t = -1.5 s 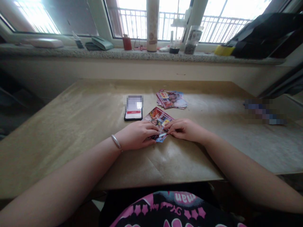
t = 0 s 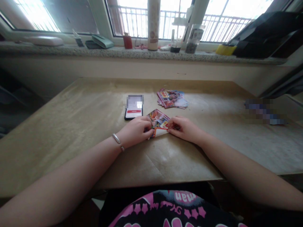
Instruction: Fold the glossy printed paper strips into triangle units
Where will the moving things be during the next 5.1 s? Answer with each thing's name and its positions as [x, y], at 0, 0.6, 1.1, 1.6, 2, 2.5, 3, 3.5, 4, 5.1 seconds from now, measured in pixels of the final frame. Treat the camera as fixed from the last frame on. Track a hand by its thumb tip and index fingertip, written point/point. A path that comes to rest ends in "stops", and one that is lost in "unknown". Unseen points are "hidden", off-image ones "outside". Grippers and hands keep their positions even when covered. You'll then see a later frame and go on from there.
left hand: [154, 130]/[150, 134] [148, 123]/[151, 120] [141, 119]/[147, 115] [140, 117]/[146, 116] [138, 116]/[144, 114] [159, 144]/[163, 133] [156, 133]/[157, 139] [154, 128]/[152, 131] [153, 128]/[151, 129] [152, 125]/[150, 129]
right hand: [168, 130]/[168, 129] [172, 133]/[168, 132] [173, 132]/[168, 131] [172, 132]/[167, 131] [171, 132]/[167, 132] [168, 134]/[163, 133] [169, 134]/[167, 136] [169, 133]/[166, 134] [168, 131]/[164, 130] [169, 128]/[164, 128]

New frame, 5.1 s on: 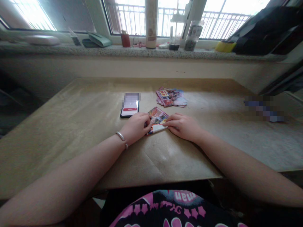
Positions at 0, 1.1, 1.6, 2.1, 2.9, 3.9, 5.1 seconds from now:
left hand: [152, 124]/[149, 128] [155, 133]/[155, 128] [155, 132]/[156, 128] [157, 132]/[155, 130] [157, 131]/[162, 127] [157, 133]/[161, 127] [158, 132]/[164, 127]
right hand: [168, 127]/[163, 127] [168, 128]/[163, 127] [169, 127]/[164, 126] [171, 126]/[167, 127] [176, 125]/[171, 127] [179, 123]/[175, 125] [180, 125]/[178, 126]

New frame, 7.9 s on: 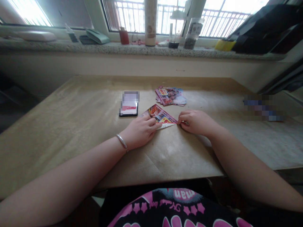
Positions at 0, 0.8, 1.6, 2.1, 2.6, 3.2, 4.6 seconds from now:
right hand: [183, 123]/[179, 126] [178, 124]/[173, 126] [186, 122]/[184, 125] [173, 127]/[167, 128] [171, 128]/[167, 130] [172, 129]/[165, 130] [184, 121]/[175, 126]

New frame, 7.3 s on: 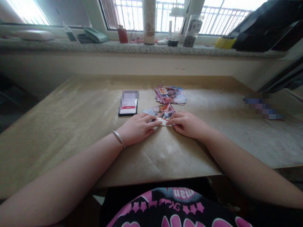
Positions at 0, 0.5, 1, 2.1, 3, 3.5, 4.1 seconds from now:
glossy printed paper square: [160, 115] [159, 116] [157, 116] [157, 116] [157, 116] stops
left hand: [154, 130]/[162, 124] [154, 133]/[159, 127] [158, 129]/[164, 126] [154, 131]/[161, 128] [148, 131]/[156, 130] [143, 131]/[153, 132] [139, 130]/[148, 134]

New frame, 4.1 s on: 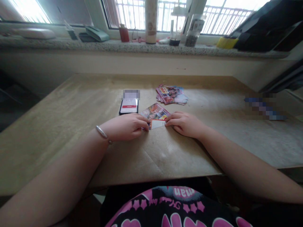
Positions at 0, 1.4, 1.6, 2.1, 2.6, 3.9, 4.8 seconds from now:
glossy printed paper square: [156, 117] [157, 115] [157, 115] [156, 115] [157, 116] [167, 122] [167, 114]
left hand: [141, 129]/[149, 133] [146, 133]/[157, 129] [143, 132]/[155, 131] [137, 131]/[148, 133] [135, 130]/[145, 135] [152, 131]/[159, 125] [154, 130]/[160, 122]
right hand: [173, 125]/[165, 128] [168, 128]/[160, 129] [169, 128]/[160, 128] [171, 126]/[163, 129] [181, 122]/[174, 126] [175, 119]/[169, 112] [178, 114]/[179, 110]

